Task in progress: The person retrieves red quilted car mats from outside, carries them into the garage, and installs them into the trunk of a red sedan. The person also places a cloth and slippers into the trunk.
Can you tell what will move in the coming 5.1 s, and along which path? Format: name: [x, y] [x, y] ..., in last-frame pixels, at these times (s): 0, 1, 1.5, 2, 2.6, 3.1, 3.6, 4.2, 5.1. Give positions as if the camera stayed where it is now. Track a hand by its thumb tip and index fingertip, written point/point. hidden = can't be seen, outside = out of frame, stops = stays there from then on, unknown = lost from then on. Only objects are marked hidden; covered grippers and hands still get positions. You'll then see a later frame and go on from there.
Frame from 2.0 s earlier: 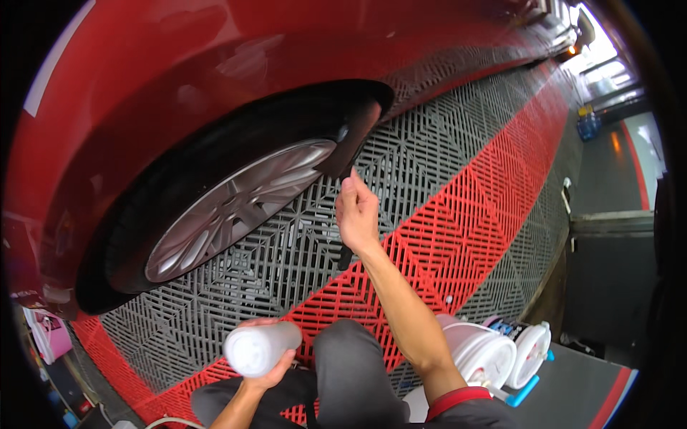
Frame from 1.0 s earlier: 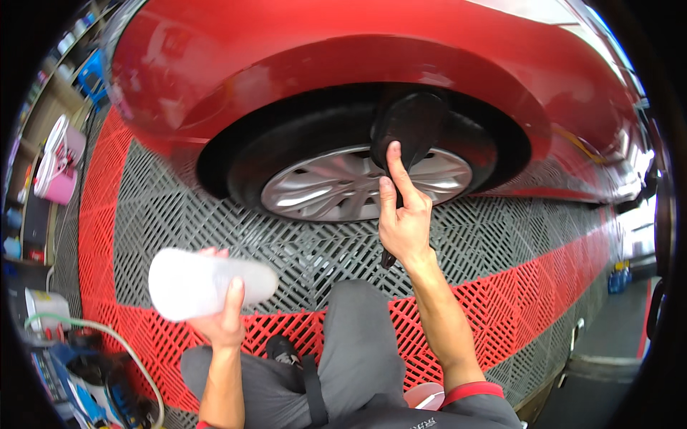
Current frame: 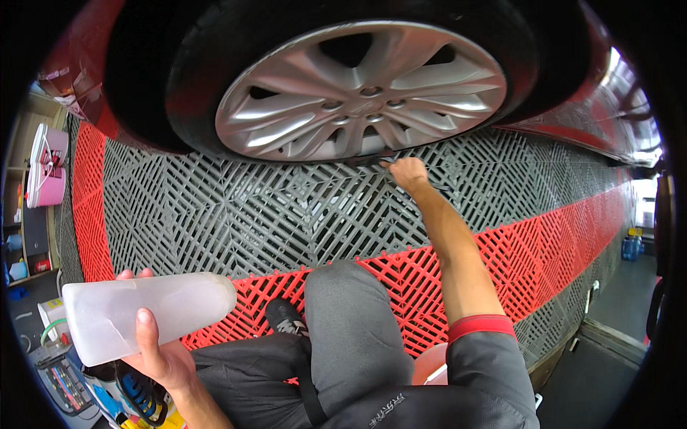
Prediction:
translucent white squeeze bottle: [148, 314] [165, 305] [147, 258] [149, 319] [162, 284] [140, 276] [93, 306] [120, 331] [96, 314]
black-handled sponge tire applicator: [375, 161] [476, 134] [328, 23] [284, 170] [463, 179] [553, 70] [174, 122] [393, 158] [499, 118]
left hand: [134, 311]/[110, 277] [164, 302]/[134, 267] [149, 251]/[121, 223] [141, 314]/[115, 288] [157, 279]/[127, 245] [128, 267]/[113, 240] [86, 291]/[71, 283] [103, 328]/[88, 305] [86, 318]/[67, 280]
right hand: [390, 168]/[399, 173] [469, 143]/[481, 130] [315, 90]/[303, 13] [310, 180]/[290, 176] [459, 187]/[464, 172] [571, 71]/[546, 36] [169, 156]/[166, 123] [410, 172]/[413, 176] [478, 140]/[490, 121]

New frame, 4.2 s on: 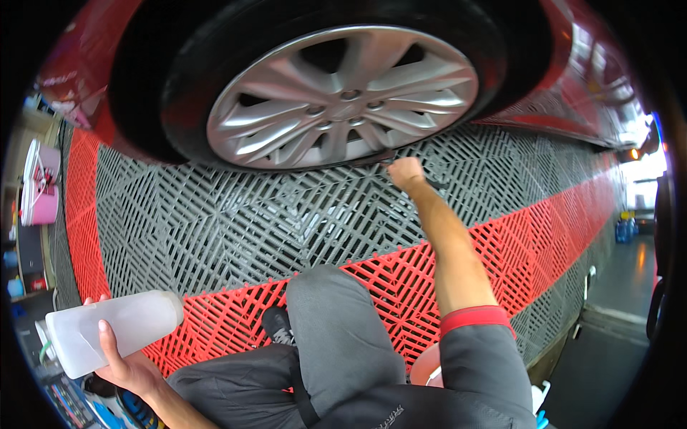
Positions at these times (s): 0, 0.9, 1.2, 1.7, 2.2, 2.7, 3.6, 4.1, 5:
translucent white squeeze bottle: [114, 329] [90, 307] hidden hidden hidden hidden hidden hidden [629, 190]
black-handled sponge tire applicator: [376, 159] [473, 108] [241, 91] [608, 327] hidden hidden hidden [658, 219] [632, 157]
left hand: [97, 325]/[83, 304] [80, 308]/[62, 275] unknown
right hand: [393, 171]/[397, 175] [454, 131]/[465, 112] [283, 203]/[240, 93] [594, 350]/[594, 345] unknown

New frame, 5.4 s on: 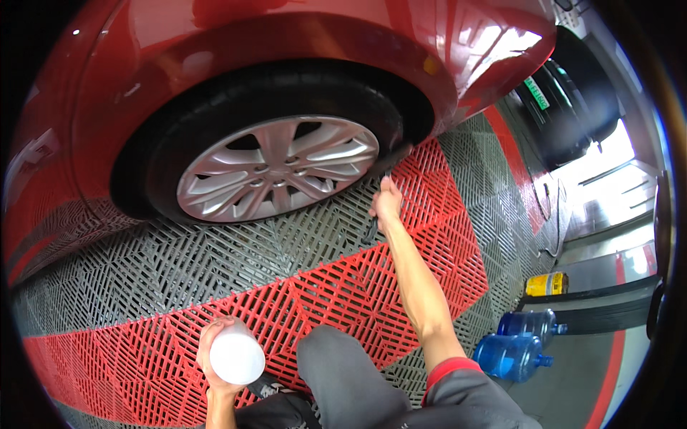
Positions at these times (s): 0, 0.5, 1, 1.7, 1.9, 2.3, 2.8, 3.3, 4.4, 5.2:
translucent white squeeze bottle: [237, 357] [201, 394] [206, 385] [236, 415] [221, 423] [220, 415] [211, 369] [205, 377] [230, 388] [230, 380]
black-handled sponge tire applicator: [391, 163] [385, 119] [272, 100] [194, 219] [253, 222] [327, 202] [414, 160] [367, 193] [159, 194] [395, 179]
left hand: [257, 352]/[220, 326] [218, 380]/[168, 371] [217, 377]/[166, 369] [236, 401]/[189, 393] [240, 409]/[186, 396] [246, 403]/[189, 387] [245, 366]/[191, 352] [234, 374]/[188, 364] [246, 378]/[196, 365] [258, 371]/[206, 353]
right hand: [384, 176]/[378, 172] [372, 142]/[387, 119] [259, 151]/[251, 108] [217, 231]/[212, 227] [263, 226]/[272, 227] [340, 206]/[348, 206] [437, 179]/[425, 170] [362, 200]/[364, 201] [194, 220]/[167, 205] [413, 199]/[399, 186]

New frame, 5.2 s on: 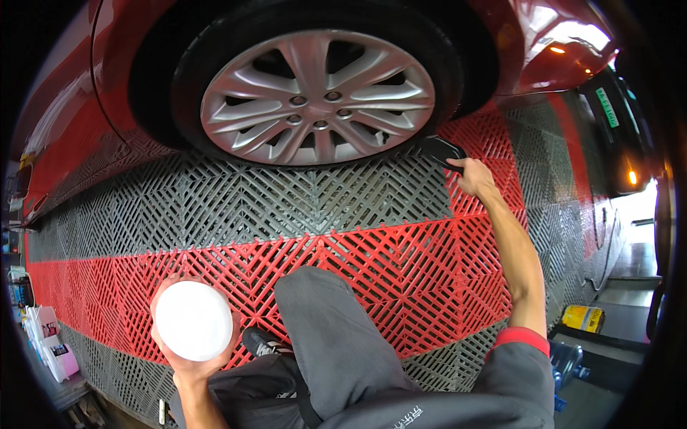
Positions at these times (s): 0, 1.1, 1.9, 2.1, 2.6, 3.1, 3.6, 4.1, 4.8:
translucent white squeeze bottle: [193, 321] [160, 288] [138, 379] [146, 379] [87, 395] hidden hidden hidden hidden
black-handled sponge tire applicator: [445, 153] [390, 6] [217, 162] [298, 169] [462, 129] [623, 333] hidden hidden hidden
left hand: [230, 321]/[174, 286] [188, 290]/[144, 261] [169, 370]/[112, 350] [176, 374]/[117, 352] [141, 409]/[57, 332] unknown
right hand: [461, 180]/[449, 162] [394, 15]/outside [226, 176]/[229, 175] [306, 182]/[311, 184] [475, 154]/[479, 159] [630, 338]/[616, 327] unknown

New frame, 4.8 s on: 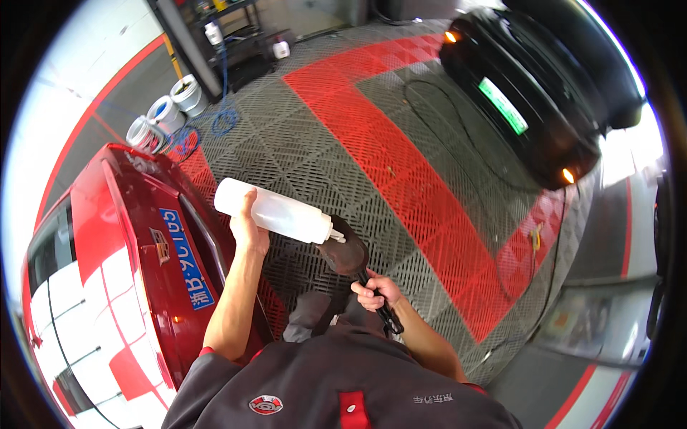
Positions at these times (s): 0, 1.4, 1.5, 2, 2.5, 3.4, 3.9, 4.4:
translucent white squeeze bottle: [275, 212] [214, 40] [213, 45] [229, 2] hidden hidden hidden hidden
black-handled sponge tire applicator: [347, 252] [242, 29] [245, 24] [248, 6] [246, 5] hidden hidden hidden
left hand: [251, 192]/[252, 189] [206, 36]/[203, 42] [202, 41]/[205, 47] [224, 0]/outside [224, 3]/[229, 1] [230, 50]/[229, 56] [236, 65]/[239, 67] [230, 66]/[230, 74]
right hand: [367, 290]/[352, 264] [252, 26]/[246, 31] [254, 23]/[250, 27] [255, 6]/[255, 9] [244, 7]/[245, 9] [256, 41]/[260, 41] [219, 55]/[220, 56] [206, 77]/[203, 75]

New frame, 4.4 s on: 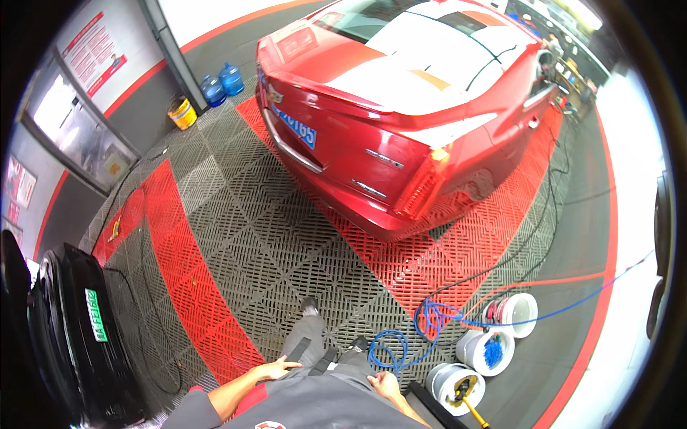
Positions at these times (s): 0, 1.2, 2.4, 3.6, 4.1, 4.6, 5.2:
red sedan trunk lid: [327, 105] [327, 105] [317, 73] outside outside outside hidden
left hand: [297, 374]/[304, 365] [187, 194]/[190, 199] [226, 71]/[228, 72] [282, 53]/[283, 55] [276, 59]/[277, 61] [271, 73]/[272, 75] [218, 107]/[219, 109]
right hand: [368, 378]/[378, 384] [272, 140]/[265, 144] [264, 46]/[283, 59] outside outside [226, 46]/[230, 46] [165, 107]/[166, 110]

